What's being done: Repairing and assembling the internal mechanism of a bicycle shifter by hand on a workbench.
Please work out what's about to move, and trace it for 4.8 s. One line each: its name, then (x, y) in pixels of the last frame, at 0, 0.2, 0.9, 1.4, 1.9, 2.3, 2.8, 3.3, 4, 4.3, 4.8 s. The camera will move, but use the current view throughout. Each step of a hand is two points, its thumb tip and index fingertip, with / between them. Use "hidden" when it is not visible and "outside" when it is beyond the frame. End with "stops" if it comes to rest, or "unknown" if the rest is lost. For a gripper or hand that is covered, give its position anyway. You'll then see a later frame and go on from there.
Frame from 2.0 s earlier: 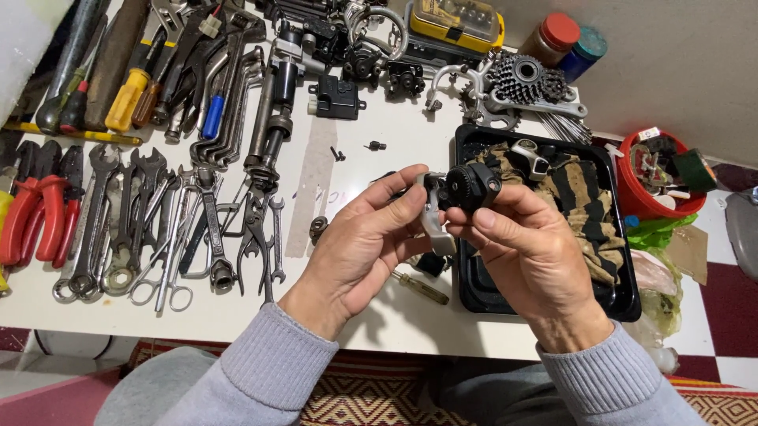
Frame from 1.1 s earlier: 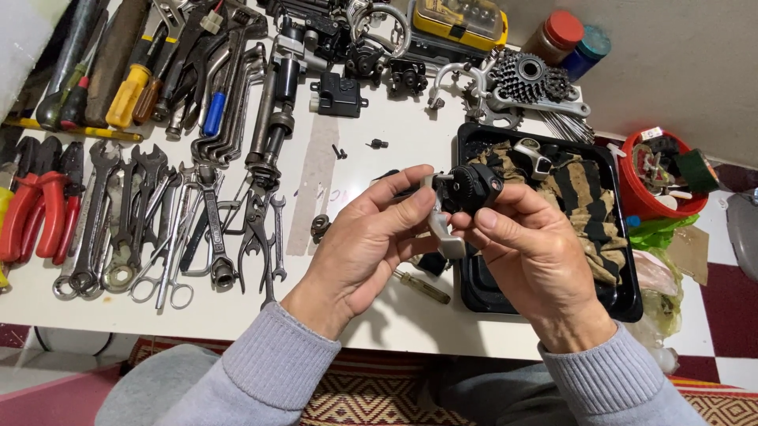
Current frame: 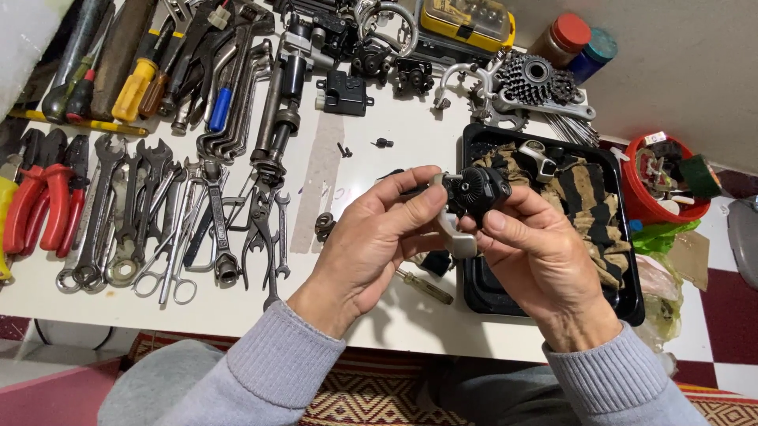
black shifter ratchet mechanism: (477, 192) (479, 193) (479, 201) (478, 205) (481, 209) (481, 210) (482, 210) (483, 213) (485, 211) (485, 208) (494, 209)
left hand: (438, 194)/(439, 175) (445, 201)/(443, 173) (460, 214)/(453, 179) (463, 217)/(450, 177) (461, 215)/(455, 179) (462, 213)/(456, 177) (462, 214)/(455, 178) (463, 215)/(457, 178) (465, 217)/(460, 178) (464, 218)/(460, 179) (470, 220)/(467, 179)
right hand: (489, 220)/(493, 196) (492, 217)/(500, 199) (486, 223)/(488, 206) (481, 225)/(491, 213) (488, 225)/(495, 179) (487, 225)/(489, 185) (487, 225)/(490, 184) (492, 218)/(493, 186) (485, 226)/(500, 190) (483, 231)/(504, 189) (501, 223)/(498, 181)

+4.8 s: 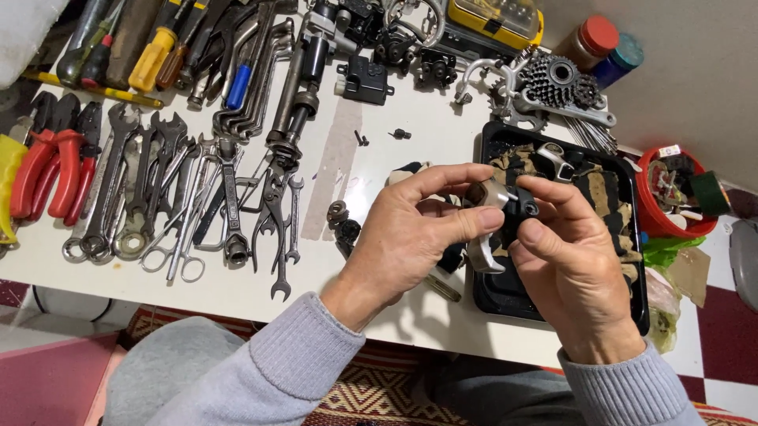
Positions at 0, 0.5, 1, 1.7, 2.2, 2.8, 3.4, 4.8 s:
left hand: (499, 218)/(498, 176) (500, 218)/(493, 173) (494, 209)/(487, 167) (495, 209)/(490, 168) (499, 215)/(491, 173) (498, 215)/(492, 173) (483, 207)/(488, 170) (475, 198)/(487, 175)
right hand: (526, 224)/(525, 182) (519, 227)/(531, 183) (544, 225)/(535, 171) (550, 216)/(529, 170) (556, 213)/(536, 175) (564, 203)/(541, 182) (543, 195)/(525, 186) (531, 194)/(528, 205)

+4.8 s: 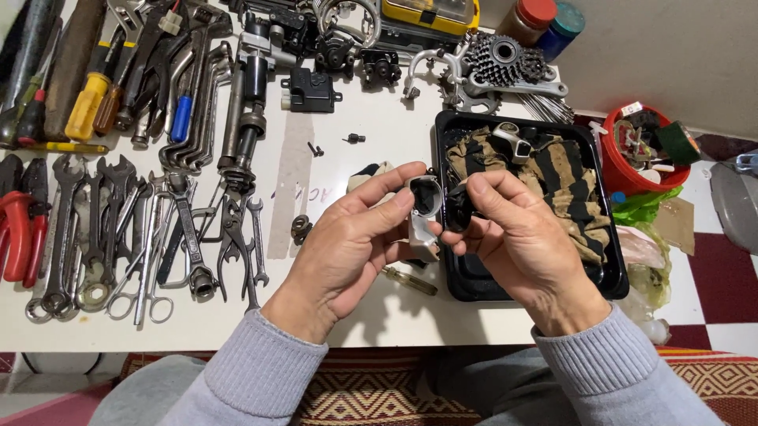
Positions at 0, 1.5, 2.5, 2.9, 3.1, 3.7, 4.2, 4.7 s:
silver shifter lever housing: (425, 213) (349, 207) (353, 213) (344, 204) (316, 185) (310, 176) (307, 175) (312, 178)
black shifter ratchet mechanism: (458, 206) (408, 206) (395, 219) (386, 212) (363, 187) (357, 178) (354, 177) (361, 181)
left hand: (411, 196)/(426, 169) (334, 175)/(360, 171) (386, 234)/(375, 182) (379, 228)/(365, 173) (354, 204)/(335, 151) (346, 195)/(328, 143) (342, 194)/(326, 144) (350, 197)/(332, 144)
right hand: (473, 180)/(473, 191) (418, 217)/(423, 188) (403, 235)/(404, 224) (405, 230)/(398, 217) (403, 212)/(398, 193) (329, 245)/(343, 257) (334, 244)/(351, 261) (352, 261)/(344, 263)

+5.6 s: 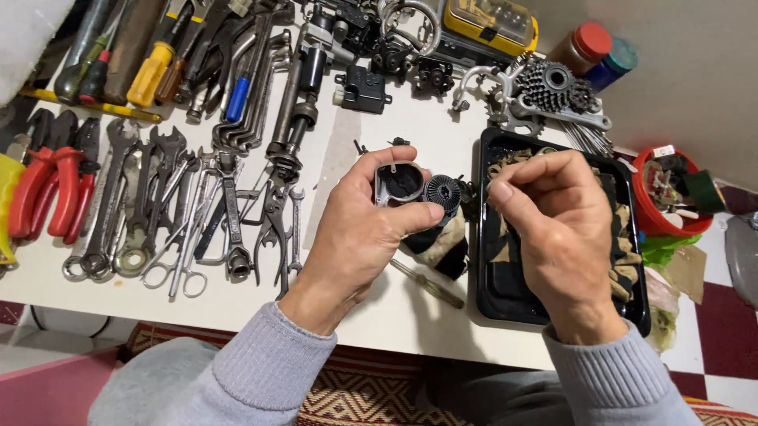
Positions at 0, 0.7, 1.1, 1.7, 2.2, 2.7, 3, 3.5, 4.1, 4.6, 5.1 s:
silver shifter lever housing: (398, 186) (419, 204) (420, 203) (422, 205) (423, 205) (417, 198) (416, 199) (400, 196) (410, 202) (425, 208) (430, 213)
black shifter ratchet mechanism: (442, 196) (453, 212) (454, 214) (457, 219) (458, 217) (460, 209) (459, 209) (469, 202) stops
small metal washer: (491, 183) hidden hidden (464, 217) (464, 211) (464, 204) (462, 203) (477, 195) (477, 198) stops
left hand: (439, 211)/(418, 156) (453, 236)/(440, 177) (453, 234)/(440, 176) (456, 234)/(444, 180) (454, 233)/(445, 180) (459, 222)/(438, 177) (458, 221)/(438, 177) (437, 168)/(422, 160) (397, 166)/(410, 151) (431, 180)/(432, 160) (438, 181)/(437, 165)
right hand: (497, 188)/(521, 177) (469, 216)/(473, 210) (465, 215)/(475, 188) (470, 218)/(469, 196) (468, 214)/(467, 196) (480, 222)/(469, 206) (476, 217)/(470, 207) (487, 207)/(488, 205) (488, 213)/(488, 208) (488, 213)/(487, 205) (481, 216)/(483, 208)

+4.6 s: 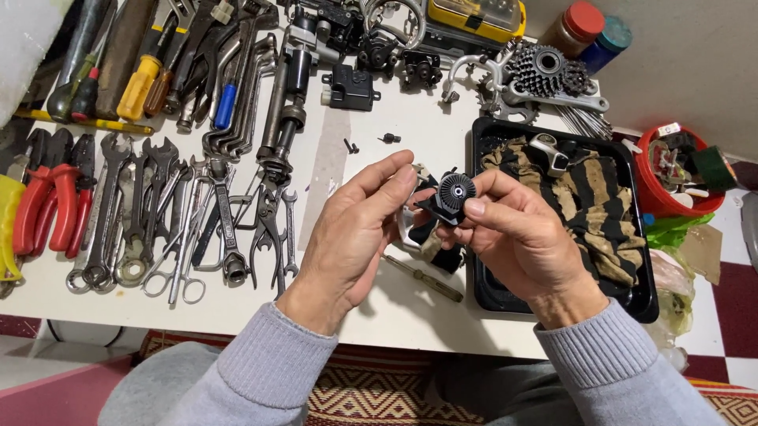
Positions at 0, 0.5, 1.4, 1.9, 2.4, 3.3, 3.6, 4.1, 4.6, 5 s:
black shifter ratchet mechanism: (452, 198) (451, 200) (448, 204) (442, 209) (441, 209) (439, 205) (441, 202) (439, 199) (444, 201) (445, 203)
small metal washer: (457, 192) (457, 194) (452, 197) (446, 202) hidden hidden hidden (442, 190) hidden hidden
left hand: (410, 175)/(414, 155) (417, 176)/(419, 159) (427, 186)/(420, 166) (436, 191)/(420, 167) (440, 194)/(421, 172) (436, 185)/(419, 171) (441, 188)/(418, 171) (433, 182)/(412, 167) (439, 191)/(416, 167) (438, 189)/(407, 162)
right hand: (471, 205)/(471, 197) (465, 208)/(468, 200) (467, 204)/(455, 190) (457, 215)/(449, 194) (459, 215)/(446, 195) (452, 221)/(447, 203) (456, 218)/(448, 201) (461, 211)/(448, 194) (464, 210)/(457, 195) (464, 211)/(457, 197)

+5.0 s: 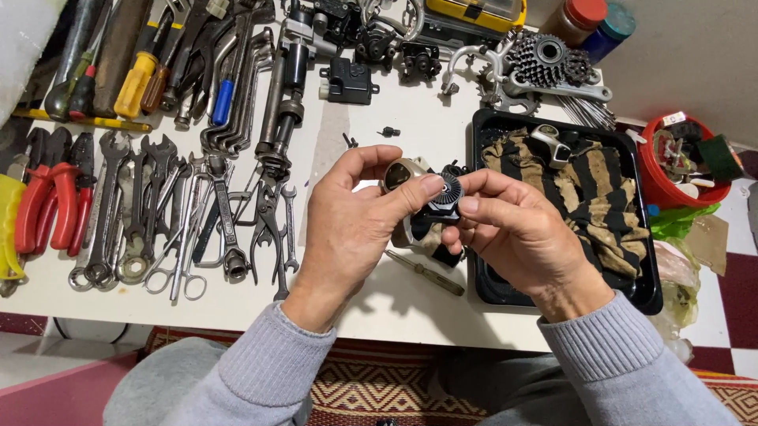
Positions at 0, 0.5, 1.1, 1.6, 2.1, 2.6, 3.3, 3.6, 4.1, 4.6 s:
silver shifter lever housing: (406, 192) (405, 191) (414, 188) (419, 185) (422, 185) (428, 192) (440, 200) (440, 202) (435, 193) (435, 195)
black shifter ratchet mechanism: (443, 196) (440, 201) (444, 199) (448, 196) (450, 197) (454, 203) (464, 215) (465, 219) (461, 211) (458, 211)
left hand: (435, 182)/(404, 156) (436, 183)/(404, 158) (440, 192)/(415, 153) (440, 204)/(413, 145) (438, 209)/(424, 150) (441, 216)/(433, 160) (450, 229)/(448, 166) (454, 229)/(448, 170) (448, 214)/(436, 159) (448, 218)/(438, 161)
right hand: (463, 205)/(455, 191) (458, 210)/(451, 194) (460, 206)/(451, 194) (463, 204)/(455, 190) (468, 199)/(450, 181) (470, 193)/(451, 181) (473, 185)/(450, 182) (472, 188)/(457, 187) (467, 238)/(454, 180) (457, 234)/(445, 174)

